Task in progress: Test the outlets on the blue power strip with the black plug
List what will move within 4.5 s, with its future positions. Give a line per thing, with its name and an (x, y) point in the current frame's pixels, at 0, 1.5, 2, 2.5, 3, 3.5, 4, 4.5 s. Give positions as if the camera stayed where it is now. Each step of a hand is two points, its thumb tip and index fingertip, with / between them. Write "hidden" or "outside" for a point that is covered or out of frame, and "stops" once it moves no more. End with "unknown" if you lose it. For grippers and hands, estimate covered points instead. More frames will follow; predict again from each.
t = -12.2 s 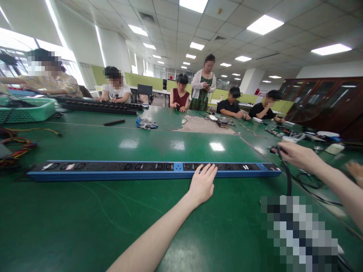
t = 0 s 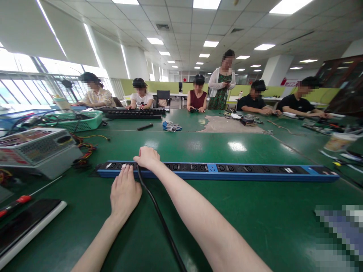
black plug with power cord: (140, 162) (134, 165) (133, 165) (134, 163) (158, 160) (163, 112) (152, 138) (142, 164)
right hand: (136, 159)/(140, 157) (130, 163)/(137, 159) (131, 163)/(137, 159) (128, 158)/(136, 155) (156, 157)/(160, 155) (160, 109)/(161, 107) unknown

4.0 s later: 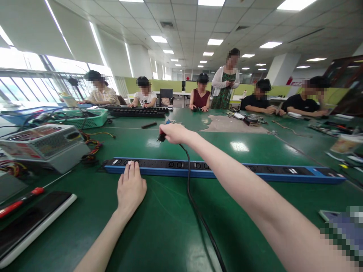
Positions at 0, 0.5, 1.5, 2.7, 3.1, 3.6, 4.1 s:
black plug with power cord: (159, 136) (148, 160) (146, 160) stops
left hand: (143, 178)/(138, 162) (143, 179)/(139, 162) (144, 179)/(139, 161) (149, 180)/(150, 163) stops

